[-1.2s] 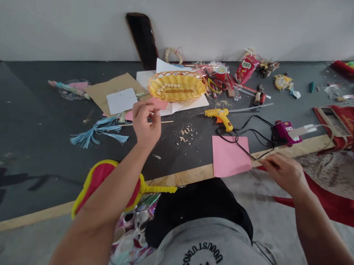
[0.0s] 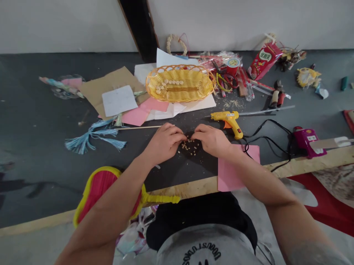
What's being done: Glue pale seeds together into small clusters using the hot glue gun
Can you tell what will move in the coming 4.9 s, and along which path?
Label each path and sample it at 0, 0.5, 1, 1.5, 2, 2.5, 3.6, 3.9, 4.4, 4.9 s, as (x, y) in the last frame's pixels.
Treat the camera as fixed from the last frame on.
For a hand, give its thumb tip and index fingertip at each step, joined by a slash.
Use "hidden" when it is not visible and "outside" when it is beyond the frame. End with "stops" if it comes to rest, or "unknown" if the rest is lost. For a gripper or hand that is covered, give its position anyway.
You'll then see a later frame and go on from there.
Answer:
left hand: (181, 138)/(188, 141) (193, 154)/(192, 139) (173, 134)/(181, 135) (182, 139)/(184, 141) (180, 131)/(179, 135) (185, 136)/(185, 140) (175, 129)/(176, 138) (179, 130)/(179, 134) (174, 127)/(178, 125) (173, 127)/(178, 125)
right hand: (200, 137)/(191, 139) (195, 144)/(197, 143) (195, 146)/(194, 148) (199, 134)/(197, 138) (190, 143)/(186, 145) (187, 140)/(182, 139) (227, 127)/(231, 140) (295, 145)/(309, 164) (270, 112)/(268, 111) (266, 96)/(262, 95)

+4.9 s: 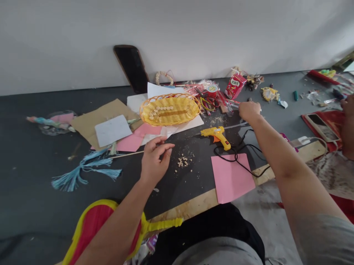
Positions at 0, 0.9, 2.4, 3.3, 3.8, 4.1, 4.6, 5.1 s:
left hand: (169, 148)/(173, 146) (166, 148)/(172, 146) (175, 157)/(181, 159) (169, 157)/(176, 157) (172, 156)/(177, 157) (177, 153)/(179, 153) (176, 155)/(181, 154) (182, 157)/(184, 160)
right hand: (243, 111)/(240, 110) (201, 115)/(201, 114) (194, 147)/(193, 148) (195, 150)/(189, 153) (194, 150)/(187, 151) (184, 156)/(185, 156) stops

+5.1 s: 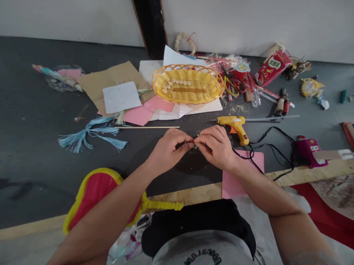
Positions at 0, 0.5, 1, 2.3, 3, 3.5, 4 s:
yellow hot glue gun: (236, 124) (236, 124) (236, 124) (236, 124) (236, 124) (243, 119) (233, 122)
pale seed cluster piece: (195, 142) (196, 145) (195, 146) (195, 146) (187, 136) (188, 135) (185, 131)
left hand: (193, 143)/(194, 146) (195, 146)/(195, 148) (196, 147)/(196, 150) (198, 149)/(195, 149) (187, 138)/(185, 135) (189, 138)/(186, 135) (184, 132)/(184, 131)
right hand: (197, 141)/(194, 141) (199, 144)/(196, 144) (200, 145)/(196, 149) (200, 147)/(193, 149) (238, 127)/(235, 128) (244, 130)/(242, 128) (239, 126)/(224, 128)

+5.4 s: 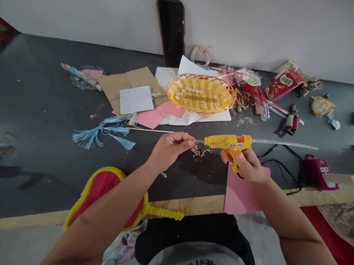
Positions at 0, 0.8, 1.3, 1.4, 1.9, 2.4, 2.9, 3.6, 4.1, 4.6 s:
yellow hot glue gun: (232, 145) (232, 146) (232, 145) (233, 144) (232, 145) (232, 145) (232, 145) (237, 142) (259, 157) (263, 150)
pale seed cluster piece: (196, 141) (195, 140) (196, 140) (197, 141) (196, 140) (195, 140) (194, 139) (191, 134) stops
left hand: (196, 142)/(195, 143) (196, 142)/(195, 143) (198, 143)/(196, 143) (198, 143)/(196, 143) (196, 142)/(196, 143) (195, 141)/(194, 144) (195, 141)/(195, 142) (191, 134)/(190, 135) stops
right hand: (239, 154)/(227, 152) (237, 153)/(226, 148) (238, 154)/(228, 152) (238, 153)/(227, 150) (237, 154)/(227, 148) (236, 155)/(226, 152) (238, 154)/(226, 148) (244, 145)/(231, 143) (266, 155)/(252, 154) (265, 149)/(256, 150)

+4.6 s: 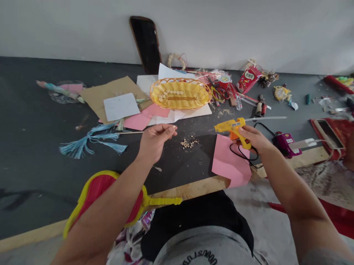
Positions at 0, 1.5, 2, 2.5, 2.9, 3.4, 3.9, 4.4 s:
pale seed cluster piece: (176, 127) (178, 129) (178, 129) (181, 132) (185, 136) stops
left hand: (177, 128)/(175, 129) (178, 129)/(178, 130) (178, 128)/(178, 130) (182, 133)/(182, 134) (187, 139)/(186, 140) (187, 139)/(186, 140) (189, 139)/(186, 141) (186, 138)/(186, 140)
right hand: (237, 129)/(233, 133) (182, 140)/(182, 142) (183, 139)/(183, 138) (190, 130)/(187, 133) (188, 136)/(185, 137) (189, 136)/(186, 136) (189, 137)/(186, 139) (190, 135)/(188, 134)

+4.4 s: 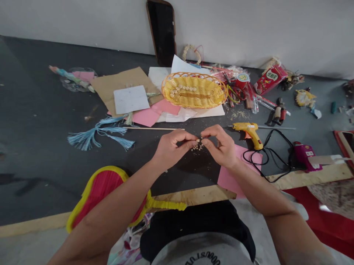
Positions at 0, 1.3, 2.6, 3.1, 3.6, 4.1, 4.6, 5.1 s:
pale seed cluster piece: (198, 141) (198, 141) (198, 142) (197, 142) (197, 142) (196, 139) (182, 124) (185, 126)
small pale seed: (199, 140) (198, 141) (198, 142) (198, 142) (197, 142) (196, 139) (183, 124) (186, 126)
left hand: (198, 141)/(198, 142) (198, 141)/(197, 145) (198, 143)/(197, 142) (199, 143)/(197, 145) (199, 145)/(197, 144) (198, 141)/(195, 140) (183, 125)/(180, 129) (186, 127)/(183, 131)
right hand: (203, 139)/(201, 137) (201, 140)/(200, 139) (203, 142)/(200, 144) (198, 147)/(198, 142) (200, 146)/(195, 144) (203, 143)/(197, 136) (201, 136)/(196, 137) (223, 133)/(215, 131)

